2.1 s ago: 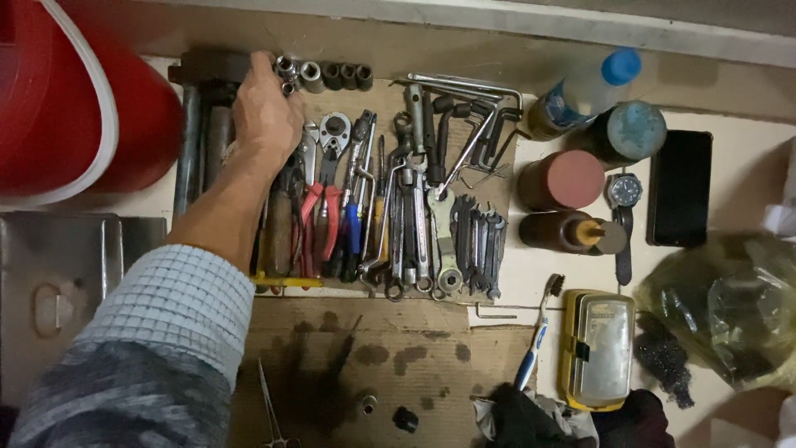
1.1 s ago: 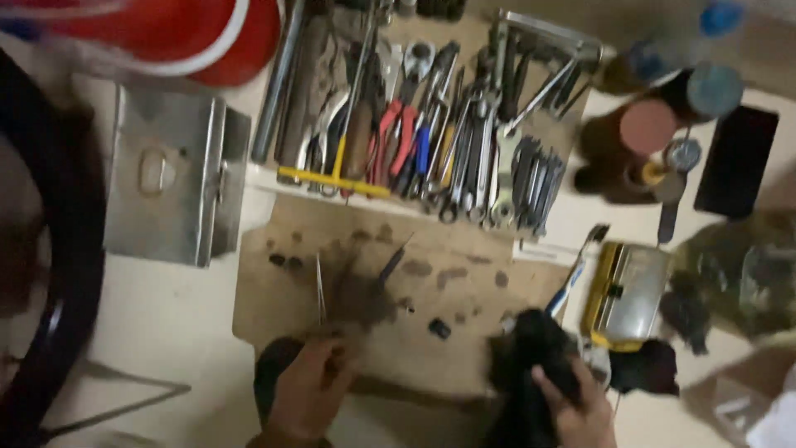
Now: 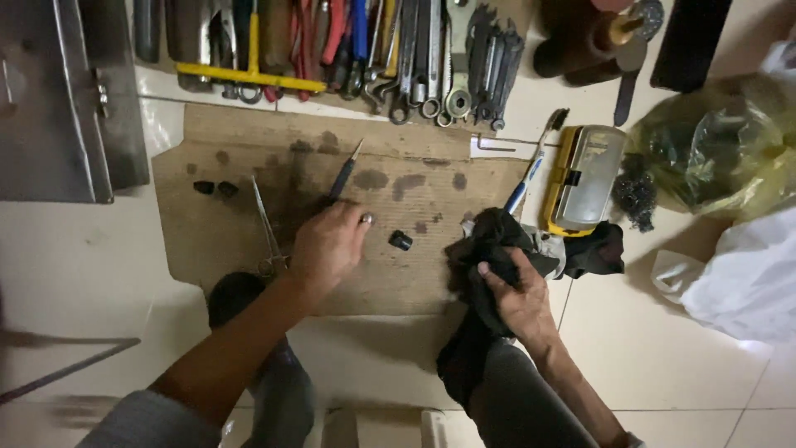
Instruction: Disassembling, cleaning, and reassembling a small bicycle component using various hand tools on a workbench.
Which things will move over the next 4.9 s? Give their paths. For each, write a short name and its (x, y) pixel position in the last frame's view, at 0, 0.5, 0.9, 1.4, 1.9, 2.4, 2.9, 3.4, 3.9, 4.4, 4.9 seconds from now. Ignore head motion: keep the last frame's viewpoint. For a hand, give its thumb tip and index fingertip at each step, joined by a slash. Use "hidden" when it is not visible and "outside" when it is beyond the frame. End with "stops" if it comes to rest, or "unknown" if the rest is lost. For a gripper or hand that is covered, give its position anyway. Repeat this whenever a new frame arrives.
black cleaning rag: (495, 255) (448, 233) (491, 290) (495, 260) (501, 289) (476, 278) (497, 299) (520, 299) (549, 291) (526, 273) (473, 275)
silver socket: (367, 219) (410, 245) (464, 276) (466, 268) (467, 260) hidden hidden hidden (412, 173) (411, 156) outside
left hand: (366, 226)/(362, 217) (439, 262)/(443, 269) (469, 283)/(472, 272) (468, 276)/(460, 286) (466, 266)/(473, 244) (464, 275)/(452, 279) (479, 324)/(472, 289) (496, 306)/(477, 298) (388, 160)/(432, 176) (407, 147)/(429, 148) outside
right hand: (479, 268)/(487, 256) (486, 305)/(468, 256) (489, 273)/(484, 265) (494, 292)/(492, 272) (509, 270)/(500, 250) (492, 312)/(469, 271) (492, 301)/(496, 281) (513, 288)/(510, 267) (576, 272)/(575, 252) (549, 276)/(554, 261) (483, 225)/(488, 222)

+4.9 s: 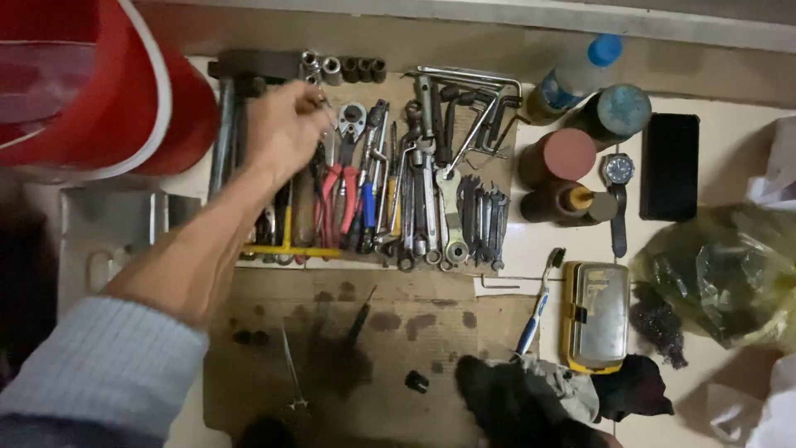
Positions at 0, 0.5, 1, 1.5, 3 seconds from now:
black cleaning rag: (512, 404) (506, 416) (514, 420) (529, 425) outside
left hand: (339, 120)/(334, 104) (332, 88)/(335, 80) (335, 92)/(321, 84) (366, 218)/(357, 217) outside/(436, 444)
right hand: (515, 346)/(521, 342) (524, 380)/(530, 372) unknown

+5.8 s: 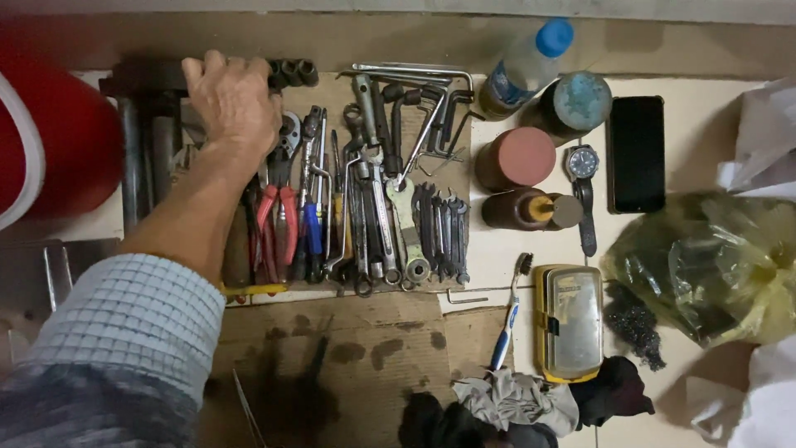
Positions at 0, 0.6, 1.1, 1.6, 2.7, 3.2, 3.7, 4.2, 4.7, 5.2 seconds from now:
black cleaning rag: hidden hidden (463, 444) (445, 445) hidden hidden hidden hidden hidden hidden
steel ring-handled forceps: (246, 408) (246, 408) (246, 408) (246, 408) outside hidden hidden hidden outside outside
left hand: (276, 95)/(258, 84) (275, 87)/(256, 68) (240, 379)/(234, 364) outside outside unknown

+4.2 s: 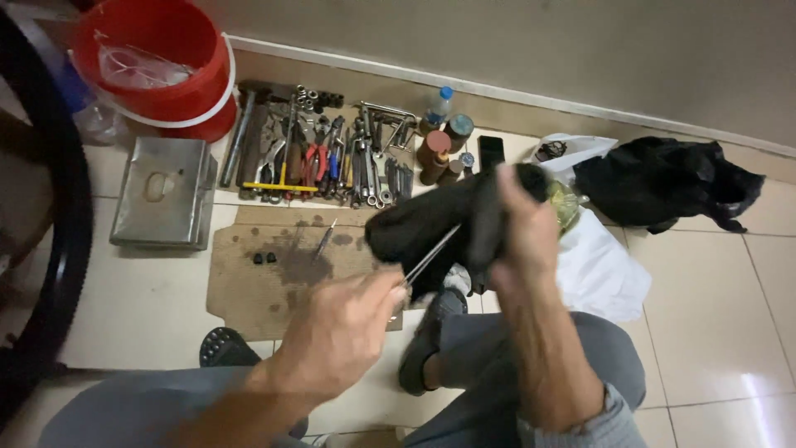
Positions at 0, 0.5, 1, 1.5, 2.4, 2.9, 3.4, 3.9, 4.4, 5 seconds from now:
black cleaning rag: (454, 224) (385, 256) (413, 252) (407, 247) (423, 266) (424, 259) (405, 289) (393, 312) (393, 315) (386, 321)
steel ring-handled forceps: (427, 259) (392, 269) (399, 278) (401, 288) (408, 243) (421, 253) (420, 215) (369, 266) (349, 254) (355, 251)
left hand: (397, 294)/(400, 288) (384, 282)/(376, 310) (394, 298)/(388, 305) (392, 292)/(403, 301) (384, 272)/(398, 286) (394, 283)/(397, 292) (378, 268)/(387, 285) (360, 234)/(367, 231) (327, 213)/(331, 225) (340, 220)/(352, 216)
right hand: (510, 166)/(499, 175) (418, 221)/(420, 238) (433, 215)/(434, 226) (437, 208)/(434, 218) (423, 227)/(420, 231) (434, 223)/(427, 228) (399, 242)/(408, 251) (363, 299)/(383, 297) (386, 283)/(388, 274) (378, 289)/(378, 280)

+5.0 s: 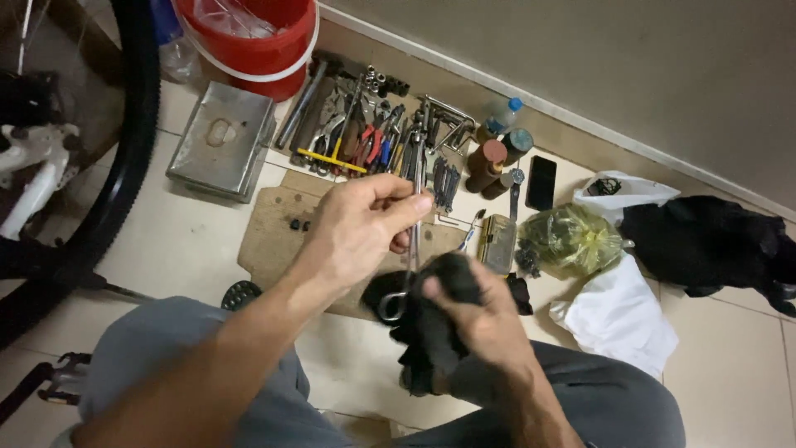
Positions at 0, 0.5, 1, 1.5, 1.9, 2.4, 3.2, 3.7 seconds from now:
black cleaning rag: (433, 314) (465, 280) (446, 301) (412, 329) (445, 291) (473, 279) (536, 287) (584, 272)
steel ring-handled forceps: (414, 236) (410, 228) (415, 233) (415, 265) (461, 212) (453, 213) (471, 286) (419, 276)
left hand: (421, 203)/(430, 201) (421, 183)/(404, 204) (411, 199)/(403, 212) (449, 215)/(426, 231) (427, 250)/(432, 262) (432, 253)/(436, 261) (454, 287)/(456, 299) (409, 290)/(413, 299)
right hand: (433, 279)/(431, 271) (473, 283)/(470, 244) (466, 265)/(464, 271) (417, 300)/(434, 321) (449, 266)/(452, 272) (498, 246)/(491, 250) (510, 269)/(540, 245) (575, 256)/(597, 247)

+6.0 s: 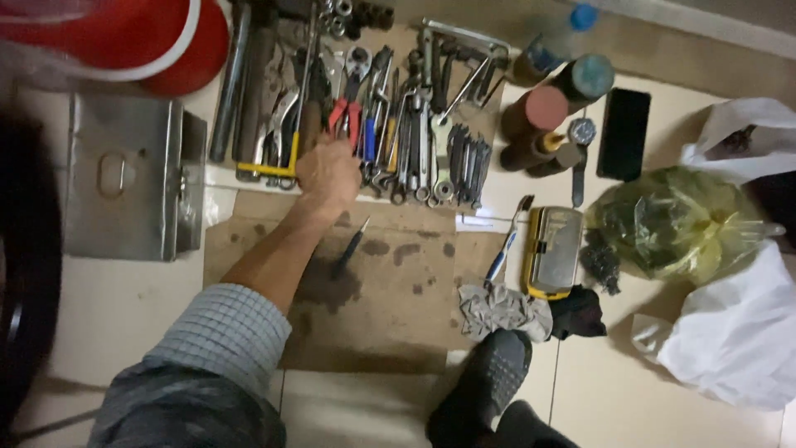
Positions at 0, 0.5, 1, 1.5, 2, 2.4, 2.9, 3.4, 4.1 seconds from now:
slim dark-handled pointed tool: (352, 245) (352, 245) (351, 248) (489, 337) outside outside outside outside outside
left hand: (361, 162)/(352, 169) (345, 278)/(328, 275) (350, 273)/(345, 273) (470, 398)/(485, 371) outside outside outside outside outside

